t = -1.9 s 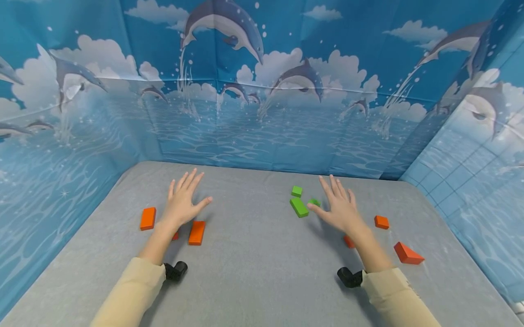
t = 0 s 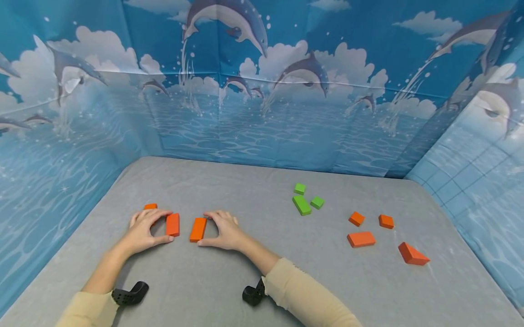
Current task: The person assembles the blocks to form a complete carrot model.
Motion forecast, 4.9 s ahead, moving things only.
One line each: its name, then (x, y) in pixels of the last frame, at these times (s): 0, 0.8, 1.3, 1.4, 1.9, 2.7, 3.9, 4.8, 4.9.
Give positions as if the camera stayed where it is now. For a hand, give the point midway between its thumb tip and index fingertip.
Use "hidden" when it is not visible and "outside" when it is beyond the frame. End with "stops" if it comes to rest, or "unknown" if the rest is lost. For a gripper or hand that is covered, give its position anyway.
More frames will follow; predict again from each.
orange rectangular block: (198, 230) (209, 224) (257, 223) (264, 224) (282, 227) stops
red-orange rectangular block: (173, 224) (173, 224) (173, 224) (173, 224) (173, 224) (177, 224) (269, 224) (273, 227) (273, 227)
right hand: (208, 227) (219, 223) (266, 223) (274, 224) (293, 227) stops

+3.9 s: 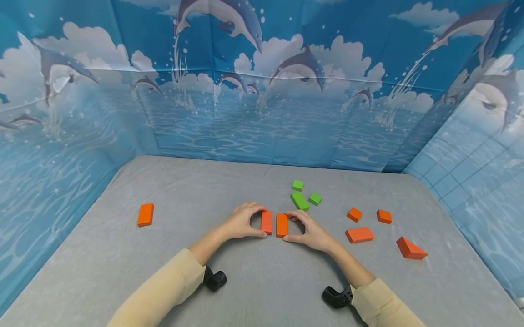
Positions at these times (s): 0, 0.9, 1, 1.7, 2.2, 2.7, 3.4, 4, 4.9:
orange rectangular block: (146, 214) (146, 214) (146, 214) (146, 214) (146, 214) (146, 213) (166, 206) (228, 206) (258, 221)
left hand: (276, 223) (279, 225) (279, 224) (198, 202) (156, 212) (152, 214) (173, 207) (235, 207) (265, 222)

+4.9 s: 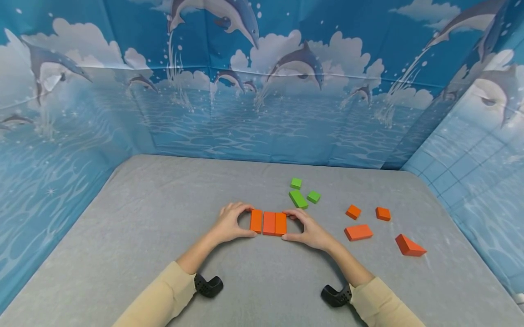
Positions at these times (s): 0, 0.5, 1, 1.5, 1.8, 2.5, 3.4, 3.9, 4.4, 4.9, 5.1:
small orange cube: (353, 212) (353, 212) (353, 212) (353, 212) (353, 212) (353, 211) (290, 219) (264, 235) (261, 240) stops

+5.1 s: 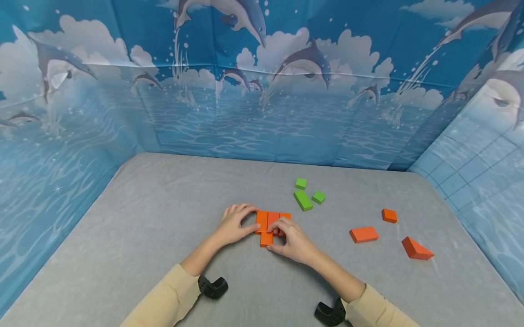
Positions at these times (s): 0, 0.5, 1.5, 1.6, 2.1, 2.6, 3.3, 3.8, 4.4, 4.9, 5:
small orange cube: (390, 215) (390, 215) (390, 215) (390, 215) (389, 215) (370, 205) (302, 219) (280, 237) stops
right hand: (276, 240) (321, 211) (399, 212) (399, 213) (398, 214) (379, 205) (313, 221) (291, 239) stops

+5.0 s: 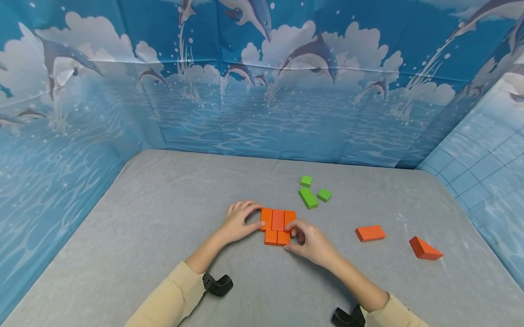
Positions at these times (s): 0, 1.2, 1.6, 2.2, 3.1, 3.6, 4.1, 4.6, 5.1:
red-orange rectangular block: (370, 233) (370, 233) (370, 233) (342, 226) (278, 250) stops
right hand: (295, 238) (381, 231) (381, 233) (355, 228) (291, 253) (291, 253) (291, 254) (310, 237) (402, 226)

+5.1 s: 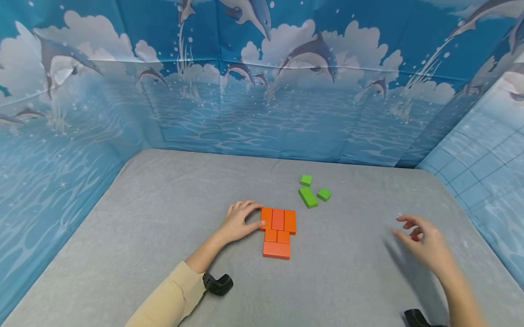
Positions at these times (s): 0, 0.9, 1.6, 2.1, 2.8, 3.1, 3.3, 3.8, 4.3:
red-orange triangular block: (424, 248) (424, 248) (383, 231) (316, 241) (275, 260) stops
left hand: (272, 214) (272, 215) (272, 214) (272, 215) (272, 214) (272, 214) (272, 214) (272, 214) (275, 225)
right hand: (402, 225) (431, 249) (389, 233) (324, 245) (282, 265) stops

